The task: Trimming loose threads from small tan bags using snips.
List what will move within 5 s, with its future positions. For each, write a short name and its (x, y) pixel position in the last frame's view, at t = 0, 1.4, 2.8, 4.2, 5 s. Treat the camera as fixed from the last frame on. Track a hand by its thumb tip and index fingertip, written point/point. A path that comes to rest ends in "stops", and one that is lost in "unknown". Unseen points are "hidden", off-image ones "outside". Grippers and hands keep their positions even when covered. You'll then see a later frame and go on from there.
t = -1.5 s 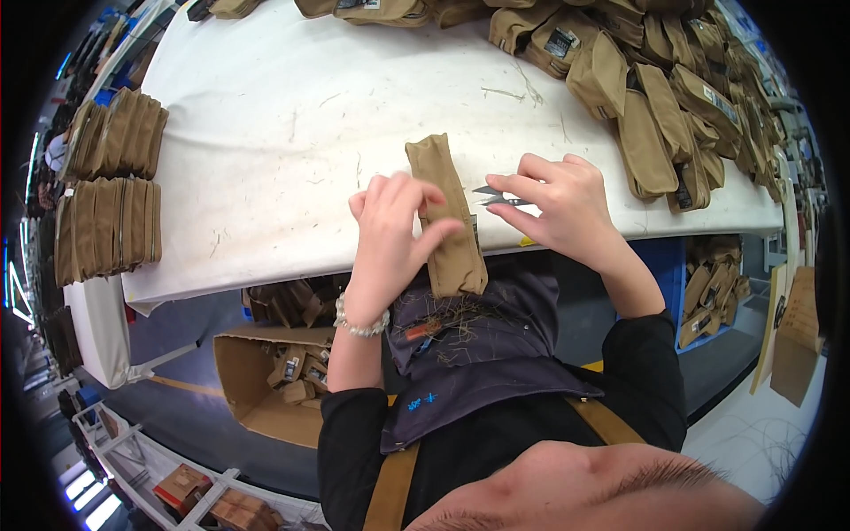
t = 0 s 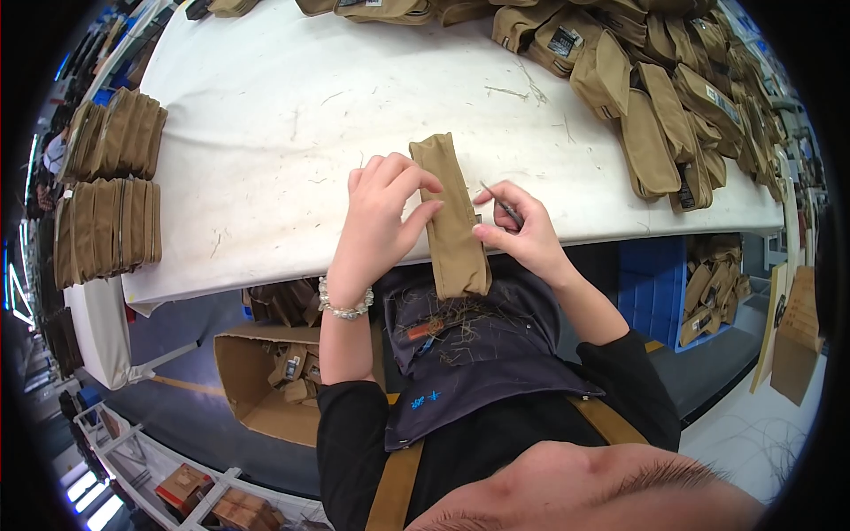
metal thread snips: (505, 206) (490, 233) (501, 243) (507, 222) (506, 225)
left hand: (432, 203)/(432, 191) (443, 188)/(449, 170) (450, 241)/(447, 238) (462, 256)/(476, 234) (460, 253)/(476, 232)
right hand: (476, 226)/(483, 214) (464, 254)/(474, 242) (497, 253)/(501, 233) (504, 226)/(513, 213) (502, 231)/(508, 213)

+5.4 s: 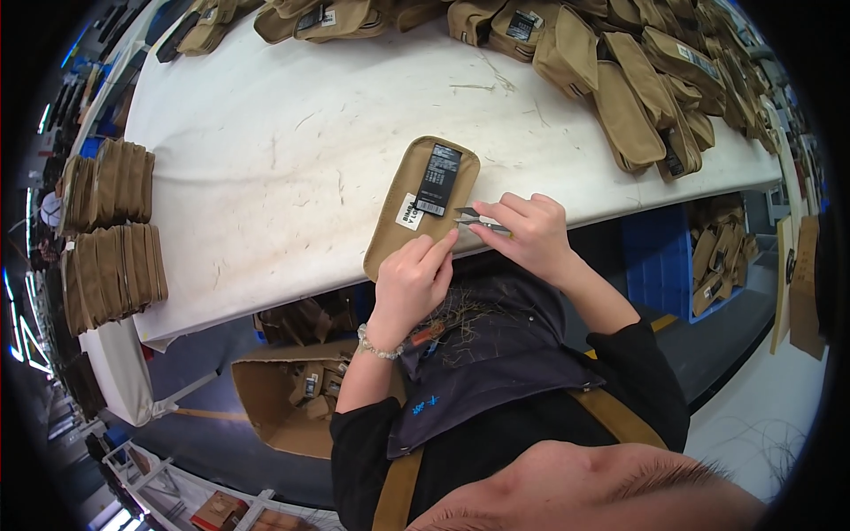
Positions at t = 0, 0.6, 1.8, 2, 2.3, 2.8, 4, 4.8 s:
metal thread snips: (482, 220) (489, 220) (479, 228) (478, 228) (492, 234) (505, 157) (512, 148) (483, 127)
left hand: (446, 254)/(456, 232) (446, 255)/(456, 231) (445, 253)/(452, 238) (445, 254)/(451, 238) (445, 253)/(452, 238) (452, 253)/(455, 240) (454, 167)/(454, 165) (454, 189)/(449, 175)
right hand: (478, 228)/(481, 209) (483, 224)/(488, 211) (475, 236)/(480, 220) (472, 236)/(479, 220) (482, 240)/(481, 228) (478, 182)/(494, 170) (501, 152)/(502, 142) (481, 127)/(473, 128)

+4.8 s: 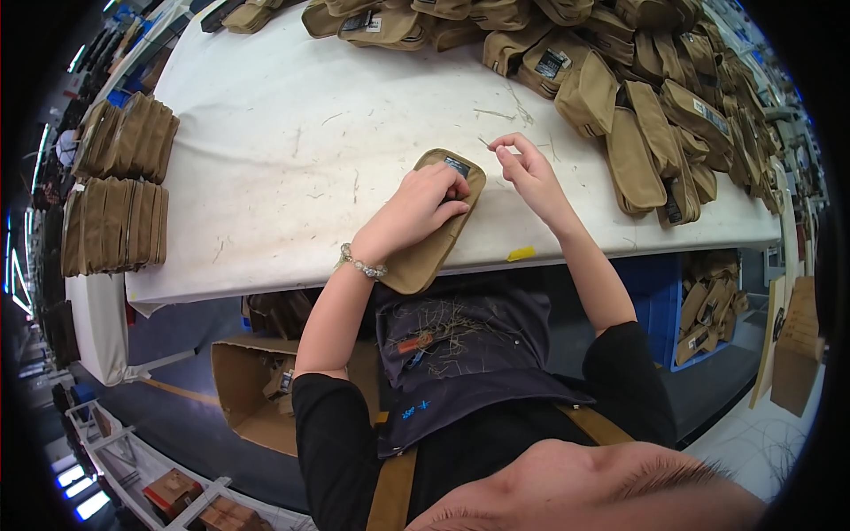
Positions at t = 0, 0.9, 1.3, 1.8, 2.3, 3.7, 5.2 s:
metal thread snips: (499, 153) (534, 165) (540, 172) (532, 168) (508, 165) (561, 203) (537, 198)
tan zippered pouch with tag: (432, 222) (424, 221) (424, 221) (424, 221) (427, 221) (453, 254) (451, 267)
left hand: (463, 206)/(460, 192) (450, 334)/(440, 336) (427, 327)/(417, 328) (406, 309)/(389, 313) (402, 282)/(406, 259) (423, 317)/(393, 271) (377, 268)/(388, 242)
right hand: (497, 152)/(489, 153) (534, 160)/(520, 159) (526, 177)/(526, 175) (504, 181)/(521, 176) (484, 175)/(500, 172) (528, 215)/(546, 208) (507, 210)/(522, 205)

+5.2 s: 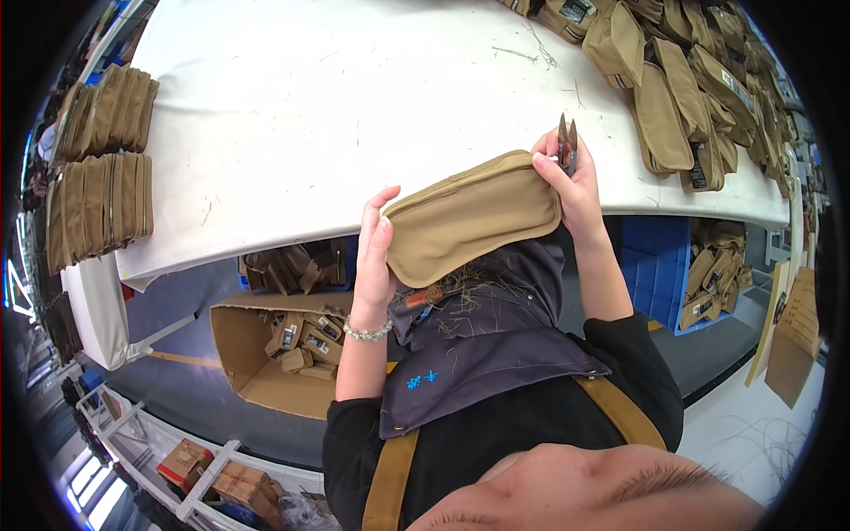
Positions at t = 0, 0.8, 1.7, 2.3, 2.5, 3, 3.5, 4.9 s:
metal thread snips: (567, 146) (591, 150) (595, 150) (527, 187) (521, 188) (534, 186) (476, 94) (578, 134)
tan zippered pouch with tag: (471, 218) (475, 217) (480, 214) (465, 257) (460, 255) (456, 248) (451, 154) (262, 310)
left hand: (386, 218)/(397, 188) (393, 231)/(404, 186) (383, 222)/(405, 195) (423, 214)/(457, 196) (426, 215)/(454, 195) (413, 217)/(439, 192) (449, 213)/(487, 197) (269, 333)/(282, 286)
right hand: (533, 157)/(549, 152) (557, 155)/(571, 158) (584, 140)/(580, 154) (504, 205)/(484, 190) (502, 205)/(482, 193) (516, 212)/(485, 184) (458, 99)/(454, 99) (562, 130)/(554, 134)

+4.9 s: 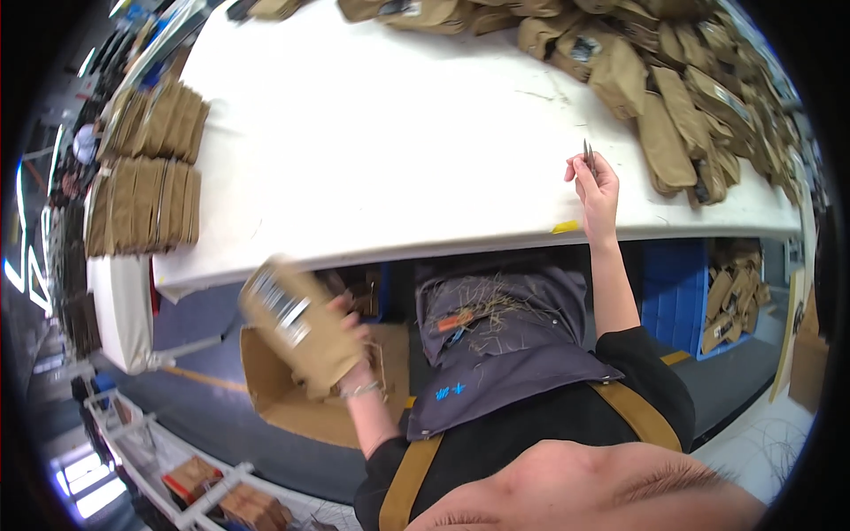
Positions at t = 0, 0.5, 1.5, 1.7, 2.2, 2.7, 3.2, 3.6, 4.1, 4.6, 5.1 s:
metal thread snips: (590, 162) (617, 104) (552, 222) (520, 232) (493, 265) (474, 217) (468, 212) (466, 216) (464, 236) (481, 231) (465, 228)
tan zippered pouch with tag: (300, 325) (319, 364) hidden hidden hidden hidden hidden hidden hidden hidden hidden
tan zippered pouch with tag: (619, 77) (619, 72) (446, 234) (444, 231) (448, 229) (478, 204) (471, 207) (468, 210) (462, 216) stops
left hand: (306, 347)/(321, 305) (322, 360)/(326, 360) (397, 232)/(443, 205) (397, 230)/(441, 203) (452, 233)/(446, 225) (443, 214)/(443, 212) (438, 214)/(435, 212) (442, 221)/(437, 219) (449, 236)/(441, 231) (464, 240)/(446, 236) (459, 242)/(443, 238)
right hand: (576, 159)/(570, 163) (616, 101)/(626, 91) (530, 239)/(529, 222) (487, 252)/(510, 240) (482, 261)/(488, 249) (472, 232)/(466, 198) (472, 216)/(455, 195) (469, 220)/(457, 202) (474, 242)/(456, 218) (482, 239)/(470, 209) (475, 231)/(458, 214)

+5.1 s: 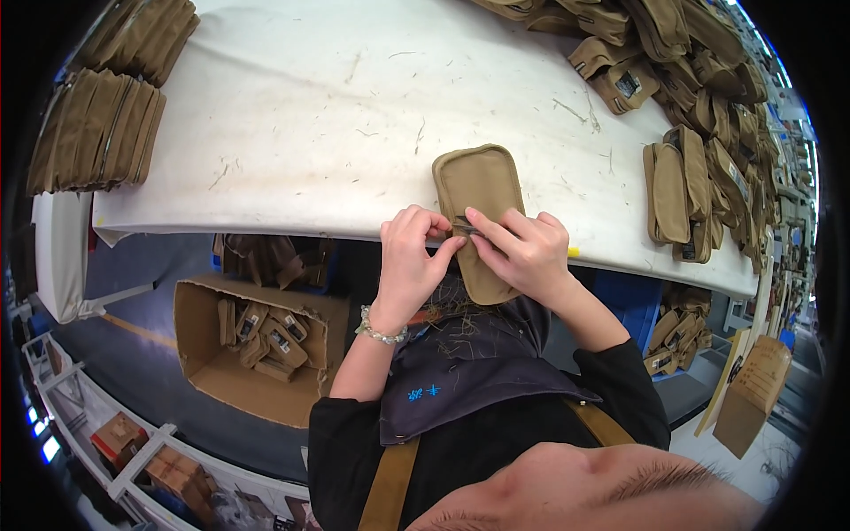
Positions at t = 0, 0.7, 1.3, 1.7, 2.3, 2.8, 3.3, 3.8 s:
metal thread snips: (475, 230) (471, 219) (476, 221) (475, 219) (476, 215) (485, 214) (497, 184) (497, 183)
left hand: (461, 240)/(445, 233) (450, 228)/(445, 232) (454, 229)/(445, 234) (454, 230)/(445, 235) (452, 229)/(443, 234) (442, 224)/(436, 227) (431, 216)/(430, 215) (447, 169)/(441, 182)
right hand: (483, 235)/(474, 214) (475, 226)/(465, 204) (477, 227)/(474, 208) (477, 226)/(474, 207) (477, 221)/(474, 208) (484, 220)/(481, 202) (492, 191)/(492, 169) (485, 184)/(486, 158)

